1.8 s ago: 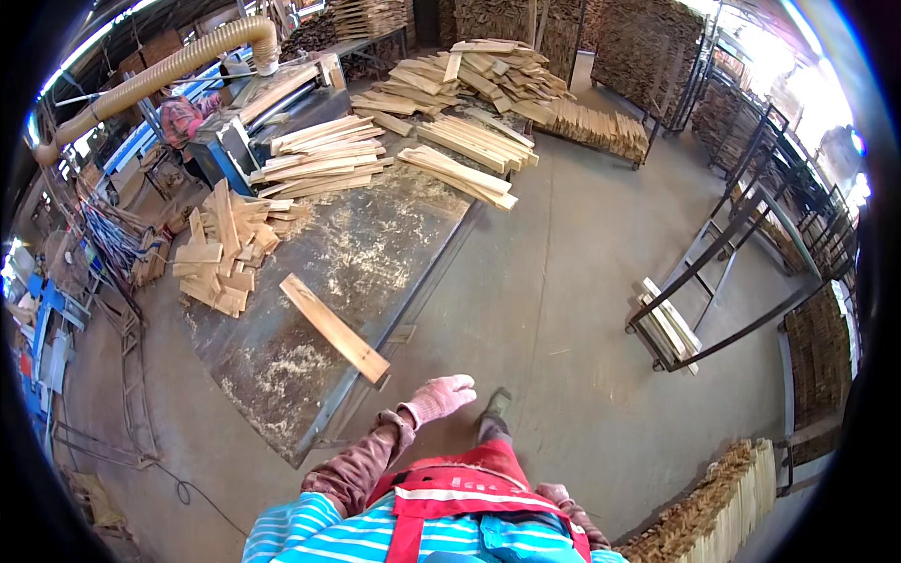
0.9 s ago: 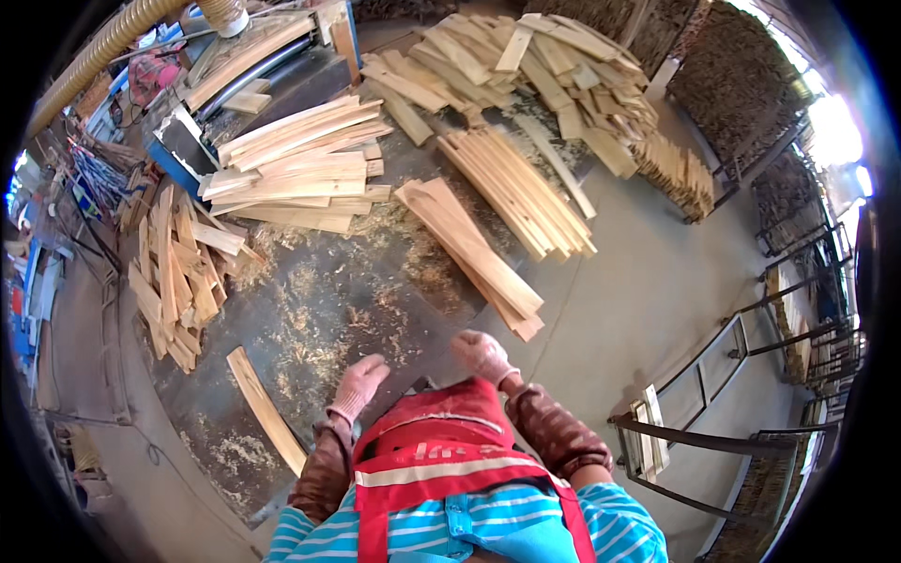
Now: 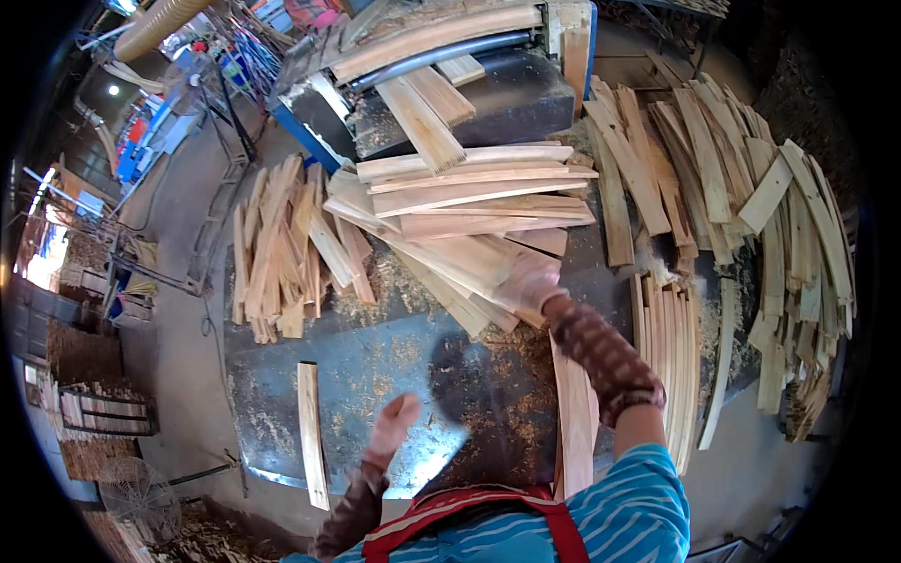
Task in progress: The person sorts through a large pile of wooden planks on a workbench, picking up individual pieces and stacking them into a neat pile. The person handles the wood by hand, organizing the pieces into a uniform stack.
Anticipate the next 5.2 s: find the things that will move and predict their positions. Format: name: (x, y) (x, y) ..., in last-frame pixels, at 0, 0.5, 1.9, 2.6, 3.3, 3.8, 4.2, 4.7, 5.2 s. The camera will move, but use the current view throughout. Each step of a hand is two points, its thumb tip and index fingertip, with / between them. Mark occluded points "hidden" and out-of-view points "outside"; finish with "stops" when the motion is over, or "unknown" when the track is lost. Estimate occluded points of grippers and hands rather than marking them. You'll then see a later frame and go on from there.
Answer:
long pinkish plank: hidden (333, 319) (331, 321) (411, 365) stops
grey weathered plank: (420, 124) (420, 124) (420, 124) (463, 179) (472, 179) (368, 282) (259, 227) (278, 219) (278, 219)
pale plank with dark knot: (459, 68) (459, 68) (459, 68) (459, 68) (459, 68) (459, 68) (493, 147) (535, 128) (434, 121)
wide tan plank: hidden hidden hidden (435, 121) (435, 121) (435, 121) (435, 121) (435, 121) (422, 156)
left hand: (419, 406)/(416, 391) (386, 379)/(399, 368) (376, 383)/(383, 376) (333, 244)/(329, 234) (286, 263)/(267, 243) (397, 348)/(399, 328) (252, 251)/(244, 241) (448, 196)/(417, 176) (456, 196)/(468, 186)
right hand: (500, 293)/(516, 272) (427, 374)/(449, 333) (428, 208)/(433, 169) (520, 278)/(545, 235) (488, 281)/(526, 242) (421, 374)/(434, 340) (516, 235)/(557, 200) (557, 237)/(600, 200) (473, 189)/(501, 151)

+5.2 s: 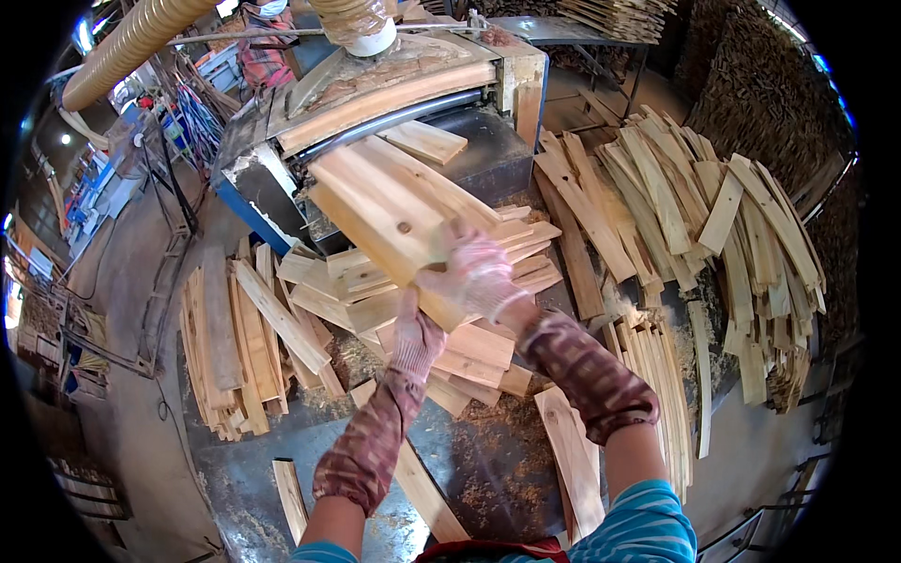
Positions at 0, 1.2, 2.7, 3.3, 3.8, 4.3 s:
stack of wooden planks: hidden hidden hidden (401, 440) (307, 537) (302, 533)
pale plank with dark knot: (384, 211) (371, 318) (365, 342) hidden hidden hidden
wide tan plank: (373, 251) (331, 303) (342, 319) hidden hidden hidden
pale yellowish plank: (424, 141) (424, 141) (408, 180) hidden hidden hidden
left hand: (409, 285)/(419, 271) (412, 360)/(405, 350) (435, 393)/(424, 380) (458, 431)/(435, 412) (376, 545)/(348, 530) (371, 539)/(338, 534)
right hand: (429, 277)/(451, 231) (456, 241)/(466, 185) (488, 242)/(488, 219) (447, 485)/(452, 443) (445, 539)/(441, 522) (469, 518)/(468, 501)

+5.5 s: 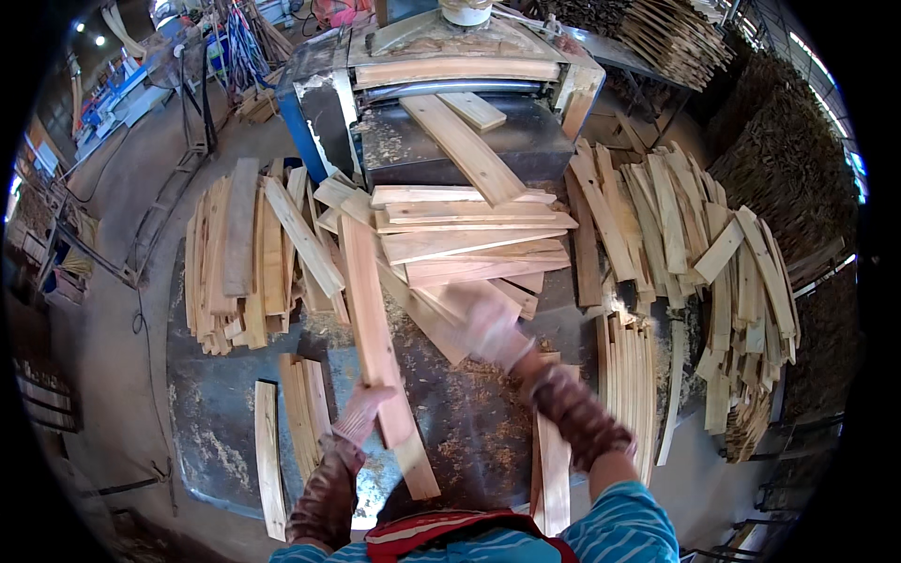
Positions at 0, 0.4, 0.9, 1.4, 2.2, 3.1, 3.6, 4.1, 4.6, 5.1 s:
stack of wooden planks: (306, 411) (306, 411) (291, 479) (295, 456) (306, 440) (296, 467) (335, 465) (374, 415) (415, 364) (385, 401)
reddish plank: (372, 312) (264, 412) (301, 443) hidden hidden hidden hidden hidden hidden hidden
light tan plank: (462, 148) (462, 151) (378, 393) hidden hidden hidden hidden hidden hidden hidden
pale planed plank: (473, 110) (473, 110) (473, 110) (473, 110) (430, 243) hidden hidden hidden hidden hidden
whitish smooth plank: hidden hidden hidden hidden hidden hidden hidden (338, 488) (343, 456) (343, 524)
left hand: (394, 386)/(385, 374) (288, 478)/(276, 450) (310, 474)/(302, 462) (317, 474)/(312, 462) (265, 458)/(253, 448) (322, 472)/(317, 464) (356, 495)/(346, 485) (380, 523)/(384, 519) (375, 459)/(373, 458) (385, 533)/(385, 523)
right hand: (446, 323)/(452, 280) (485, 230)/(497, 193) (385, 480)/(400, 436) (361, 476)/(351, 450) (465, 345)/(484, 299) (338, 472)/(356, 436) (327, 425)/(336, 383) (318, 429)/(330, 388) (334, 392)/(346, 363) (327, 411)/(336, 372)

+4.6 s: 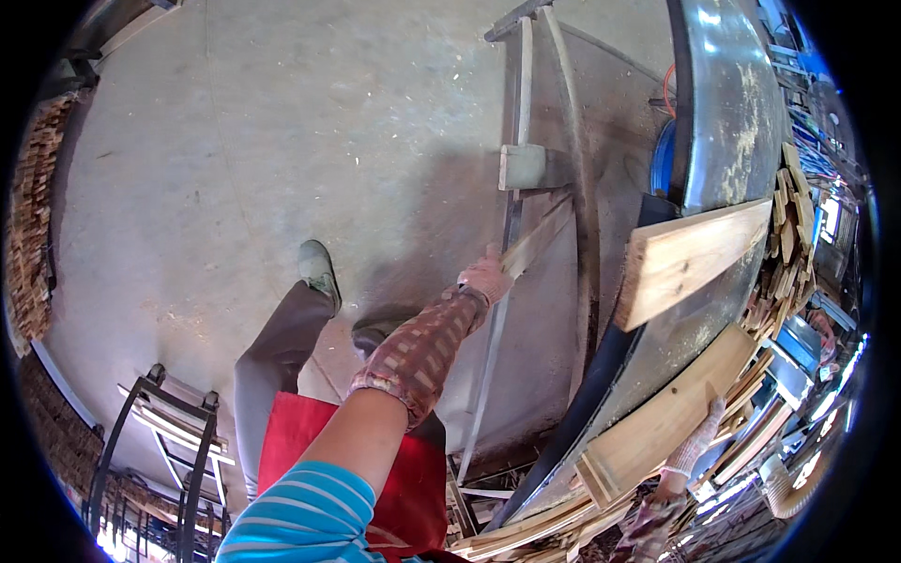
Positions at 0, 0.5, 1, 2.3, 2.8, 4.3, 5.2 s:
stack of wooden planks: (664, 415) (663, 405) (676, 397) (675, 375) (721, 430) (671, 360) (733, 434)
whitish smooth plank: (535, 239) (483, 311) hidden hidden hidden hidden hidden
pale knotted plank: hidden hidden hidden (719, 449) (726, 442) (694, 455) hidden
left hand: (505, 275)/(491, 255) (410, 346)/(416, 328) (251, 547)/(229, 501) (661, 360)/(669, 297) (683, 440)/(690, 418) (664, 345)/(649, 294) (705, 420)/(718, 386)
right hand: (718, 398)/(713, 387) (712, 387)/(718, 384) (685, 362)/(704, 373) (650, 432)/(651, 422) (673, 455)/(671, 456) (658, 461)/(658, 446) (658, 455)/(648, 464)

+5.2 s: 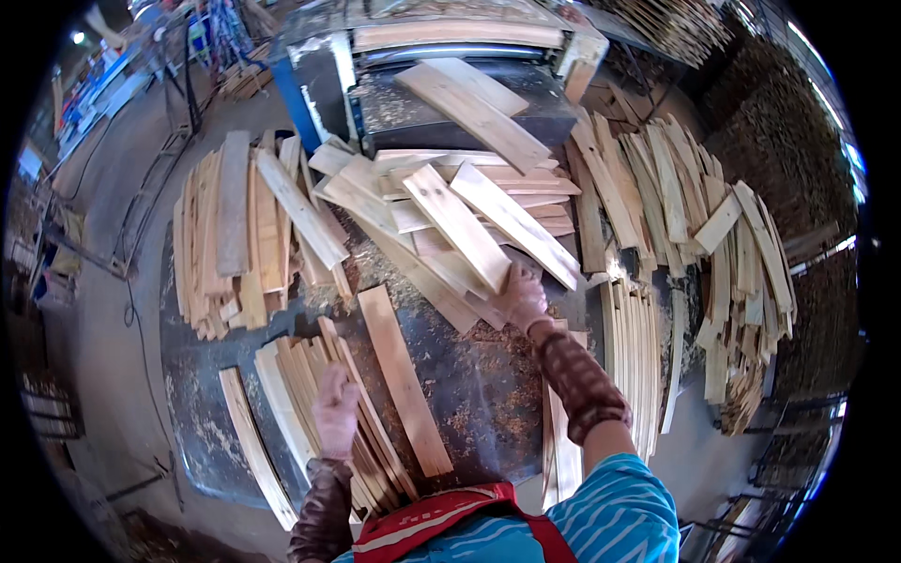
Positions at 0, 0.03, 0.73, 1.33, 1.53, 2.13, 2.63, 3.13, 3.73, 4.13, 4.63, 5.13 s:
stack of wooden planks: (331, 415) (331, 415) (331, 415) (329, 426) (315, 419) (306, 421) (303, 404) (303, 404) (303, 404) (303, 404) (303, 404) (313, 428)
pinkish knotted plank: (459, 228) (452, 226) (393, 324) hidden hidden hidden hidden hidden hidden hidden hidden hidden
whitish plank: (515, 222) (515, 222) (479, 226) hidden hidden hidden hidden hidden hidden hidden hidden hidden
wide cream plank: hidden hidden hidden (465, 123) (465, 123) (450, 140) (389, 204) (360, 243) (383, 235) (340, 291) (234, 442) (253, 444)
wide tan knotted plank: hidden hidden hidden hidden hidden (483, 112) (483, 112) (480, 106) (415, 252) (373, 302) (242, 433) (258, 440)
pale pink plank: (473, 118) (473, 118) (473, 118) (473, 118) (473, 118) (473, 118) (473, 118) (473, 118) (517, 217) (494, 206) (510, 218) hidden
left hand: (353, 389)/(332, 366) (369, 379)/(348, 353) (422, 373)/(416, 365) (320, 432)/(291, 421) (295, 449)/(282, 439) (246, 444)/(251, 444) (328, 355)/(321, 330) (401, 313)/(383, 290) (424, 301)/(415, 287) (386, 359)/(382, 343) (271, 479)/(261, 474) (270, 465)/(271, 454)
right hand: (483, 293)/(519, 266) (476, 301)/(511, 273) (506, 289)/(521, 264) (368, 431)/(386, 396) (346, 442)/(361, 403) (473, 230)/(523, 194) (430, 296)/(449, 255) (493, 168)/(519, 143) (517, 241)/(535, 200) (522, 232)/(535, 195) (508, 244)/(513, 206) (377, 419)/(372, 413)

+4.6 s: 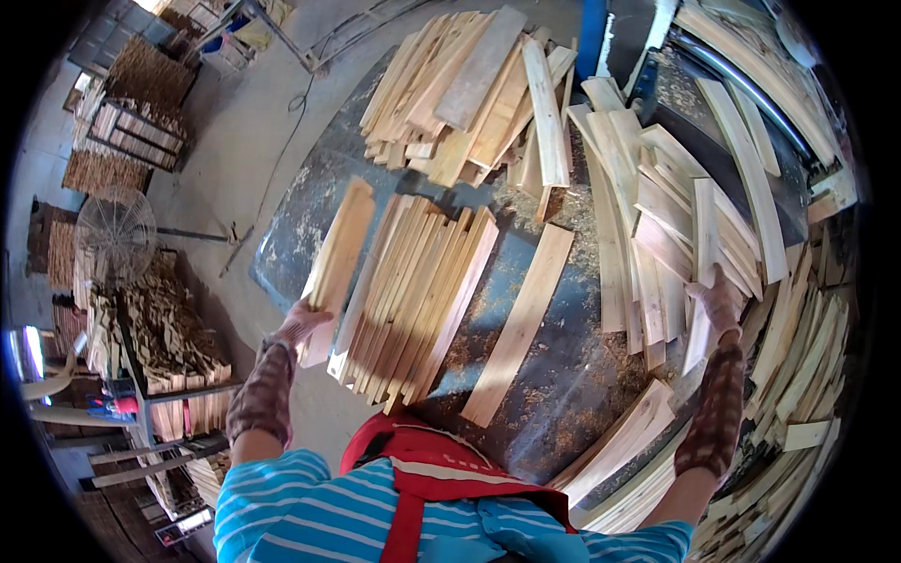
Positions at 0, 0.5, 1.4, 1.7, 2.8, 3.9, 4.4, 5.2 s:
stack of wooden planks: (415, 296) (407, 310) (415, 303) (416, 301) (404, 319) (407, 312) (407, 316) (407, 326)
wide cream plank: (327, 267) (341, 280) (353, 302) (355, 288) hidden hidden hidden hidden
wide tan knotted plank: (338, 265) (348, 279) (365, 304) (365, 290) hidden hidden hidden hidden
left hand: (330, 318)/(324, 308) (339, 307)/(347, 298) (345, 334)/(354, 331) (345, 323)/(358, 318) (382, 341)/(376, 323) (405, 273)/(400, 260) (384, 319)/(375, 299) (381, 324)/(376, 305)
right hand: (684, 287)/(707, 259) (469, 340)/(467, 332) (468, 350)/(490, 338) (467, 348)/(492, 337) (446, 365)/(481, 353) (452, 366)/(479, 351) (436, 364)/(496, 344) (468, 368)/(477, 360)

